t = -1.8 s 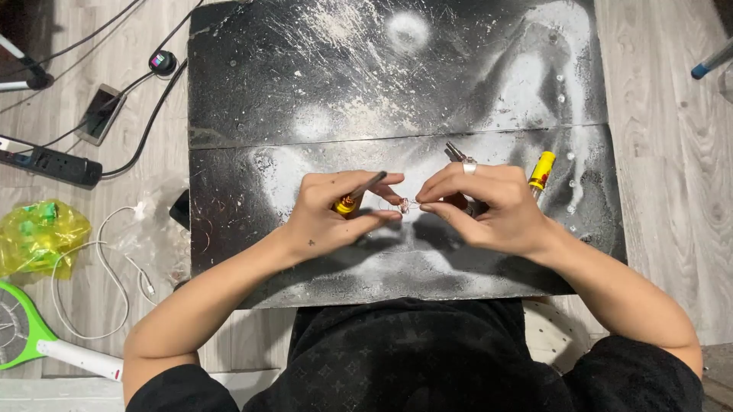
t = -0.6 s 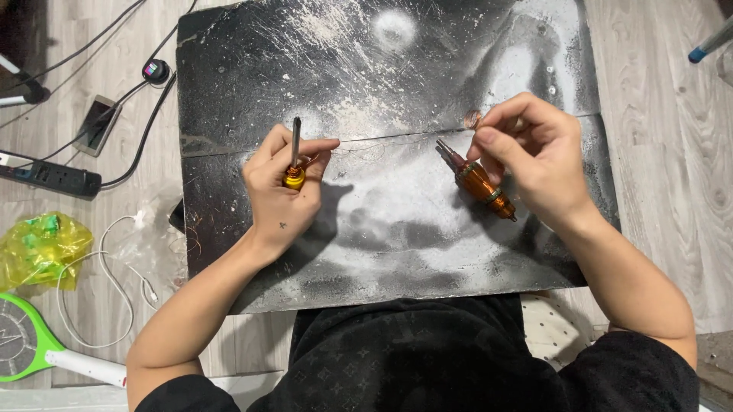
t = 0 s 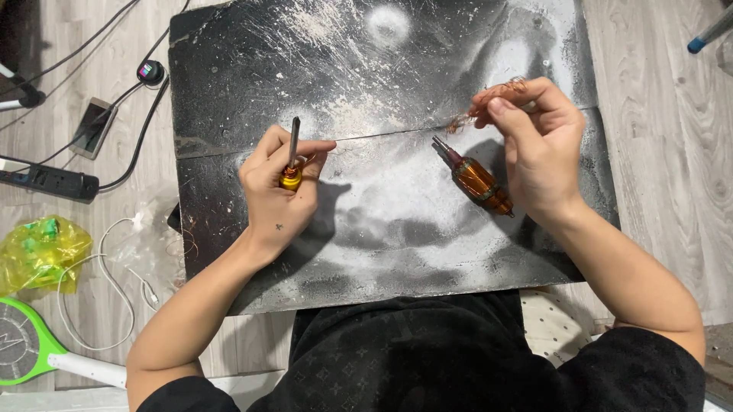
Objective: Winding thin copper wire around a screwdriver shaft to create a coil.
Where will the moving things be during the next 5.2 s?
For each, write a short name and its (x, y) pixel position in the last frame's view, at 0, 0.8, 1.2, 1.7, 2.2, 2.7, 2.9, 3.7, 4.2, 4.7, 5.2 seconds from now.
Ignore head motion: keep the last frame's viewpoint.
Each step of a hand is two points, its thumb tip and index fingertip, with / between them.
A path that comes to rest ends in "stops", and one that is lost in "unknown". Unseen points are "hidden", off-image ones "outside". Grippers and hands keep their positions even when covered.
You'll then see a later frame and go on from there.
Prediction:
yellow-handled screwdriver: (291, 172) (331, 209) (291, 166) (273, 158) (250, 154) (263, 157) (295, 162) (315, 162) (311, 145) (261, 137) (232, 128)
thin copper wire: (479, 106) (475, 112) (453, 191) (463, 191) (502, 101) (491, 91) (460, 103) (512, 108) (528, 109) (544, 111) (524, 74)
left hand: (324, 147)/(335, 146) (369, 200)/(372, 201) (323, 142)/(328, 143) (306, 134)/(311, 131) (289, 124)/(282, 113) (305, 134)/(298, 119) (334, 147)/(331, 140) (333, 151)/(346, 154) (327, 136)/(336, 143) (273, 113)/(287, 122) (233, 100)/(251, 113)
right hand: (496, 98)/(500, 97) (495, 112)/(510, 120) (472, 166)/(483, 160) (480, 170)/(487, 167) (516, 92)/(521, 95) (523, 87)/(514, 79) (514, 98)/(491, 73) (399, 174)/(393, 180) (445, 139)/(448, 134) (577, 64)/(578, 105) (651, 5)/(657, 66)

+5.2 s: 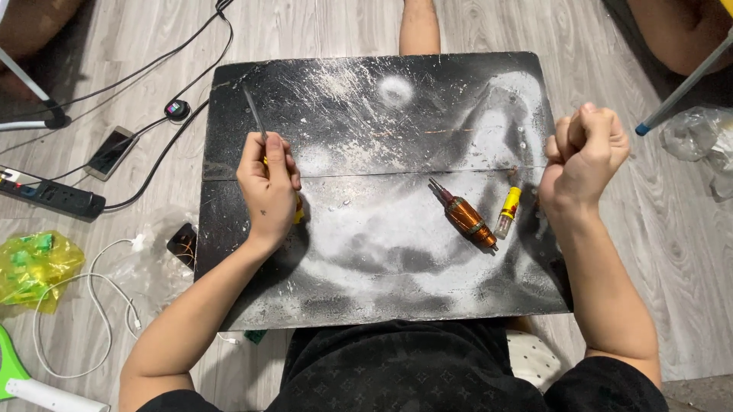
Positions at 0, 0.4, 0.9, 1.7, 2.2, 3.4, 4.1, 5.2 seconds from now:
yellow-handled screwdriver: (271, 160) (253, 155) (335, 192) (358, 204) (367, 200) (387, 249) (355, 200) (371, 223)
thin copper wire: (504, 143) (524, 164) (508, 175) (486, 190) (521, 163) (525, 167) (526, 165) (507, 178)
left hand: (277, 138)/(289, 150) (254, 130)/(267, 143) (352, 187)/(354, 192) (369, 200)/(372, 200) (370, 203)/(385, 186) (393, 261)/(399, 212) (369, 200)/(372, 191) (382, 228)/(388, 223)
right hand: (588, 109)/(597, 149) (582, 99)/(585, 135) (486, 179)/(514, 143) (388, 234)/(379, 198) (392, 244)/(372, 238) (409, 205)/(413, 205) (420, 212)/(421, 211) (415, 217)/(418, 216)

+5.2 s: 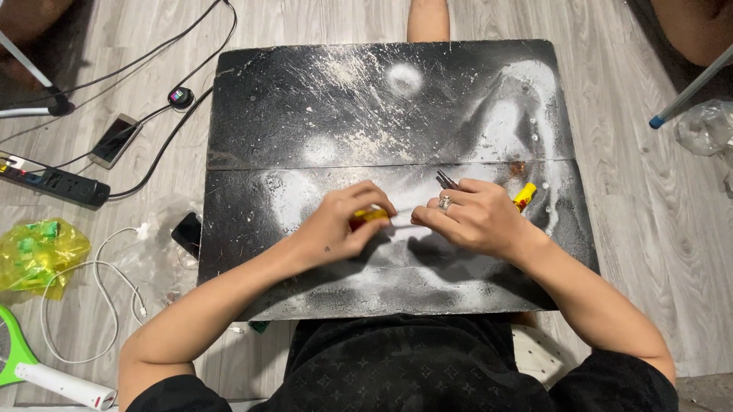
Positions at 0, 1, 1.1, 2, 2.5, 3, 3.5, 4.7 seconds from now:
yellow-handled screwdriver: (376, 214) (380, 233) (368, 211) (380, 233) (372, 213) (378, 236) (382, 231) (385, 259)
thin copper wire: (517, 169) hidden hidden hidden (428, 168) (439, 181) (432, 157) (460, 175)
left hand: (386, 220)/(393, 215) (390, 242)/(395, 234) (383, 215)/(387, 208) (389, 242)/(394, 233) (381, 208)/(390, 156) (387, 247)/(392, 238) (387, 237)/(403, 188) (392, 266)/(407, 220)

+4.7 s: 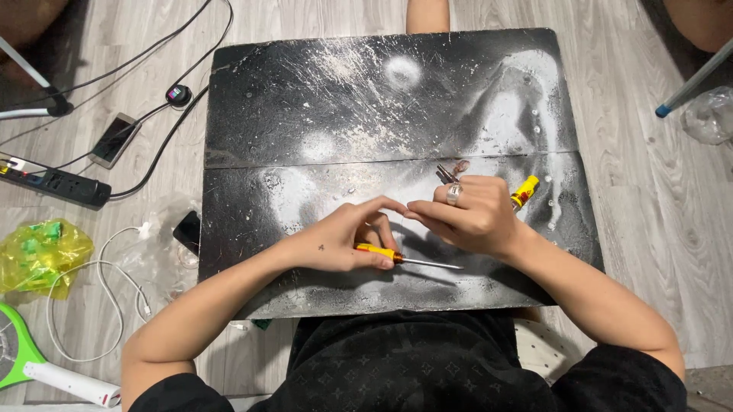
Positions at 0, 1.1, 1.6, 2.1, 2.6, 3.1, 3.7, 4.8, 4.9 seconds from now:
yellow-handled screwdriver: (385, 254) (383, 244) (364, 190) (388, 252) (372, 215) (368, 214) (367, 212) (366, 209) (360, 201)
thin copper wire: (460, 168) hidden (392, 200) (398, 201) (403, 201) (416, 187) (420, 183) (432, 178) (431, 179)
left hand: (392, 262)/(407, 215) (391, 255)/(406, 224) (368, 184)/(375, 171) (395, 259)/(408, 206) (383, 223)/(386, 218) (380, 219)/(384, 217) (380, 220)/(382, 209) (379, 217)/(381, 203) (375, 206)/(378, 194)
right hand: (416, 207)/(418, 210) (414, 206)/(418, 209) (417, 208)/(417, 209) (413, 200)/(417, 204) (425, 189)/(423, 195) (457, 163)/(450, 168) (468, 151)/(460, 153) (495, 152)/(496, 149) (493, 159)/(490, 160)

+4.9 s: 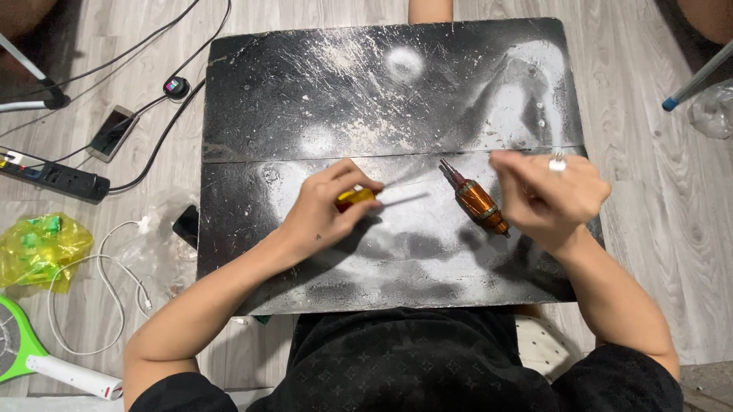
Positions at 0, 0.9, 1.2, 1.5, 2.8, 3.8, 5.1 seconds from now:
yellow-handled screwdriver: (362, 196) (387, 263) (373, 217) (353, 180) (382, 244) (383, 241) (386, 254)
thin copper wire: (434, 174) (423, 193) (426, 186) (401, 188) (408, 210) (410, 208) hidden
left hand: (377, 201)/(380, 189) (394, 276)/(416, 210) (389, 226)/(388, 212) (357, 172)/(357, 167) (389, 260)/(400, 210) (390, 251)/(401, 195) (393, 264)/(406, 206)
right hand: (499, 153)/(496, 154) (443, 173)/(439, 178) (457, 169)/(451, 173) (436, 197)/(436, 201) (428, 198)/(426, 199) (424, 190)/(427, 192) (415, 205)/(419, 205)

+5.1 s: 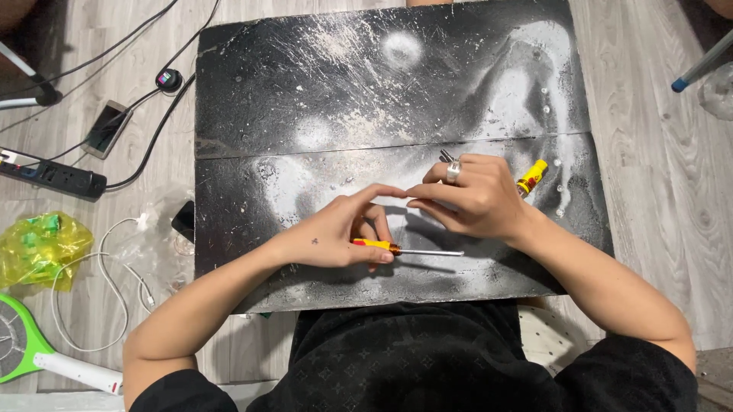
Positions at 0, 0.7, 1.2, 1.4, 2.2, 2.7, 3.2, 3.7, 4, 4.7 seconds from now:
yellow-handled screwdriver: (384, 247) (354, 180) (384, 244) (380, 240) (363, 193) (363, 196) (359, 196) (367, 215) (364, 226) (379, 220)
thin copper wire: hidden hidden hidden hidden (441, 183) (424, 191) (423, 177) (404, 194) (395, 200) (415, 169)
left hand: (391, 257)/(404, 197) (368, 175)/(371, 167) (393, 254)/(401, 207) (396, 252)/(399, 236) (379, 196)/(380, 190) (381, 192)/(381, 196) (377, 190)/(377, 192) (379, 192)/(391, 179) (382, 200)/(392, 192) (386, 225)/(391, 188)
right hand: (413, 196)/(417, 195) (419, 204)/(413, 204) (413, 212)/(410, 213) (411, 216)/(410, 216) (431, 189)/(427, 182) (422, 187)/(417, 185) (429, 183)/(426, 167) (422, 195)/(411, 190) (413, 199)/(403, 196) (425, 162)/(418, 157)

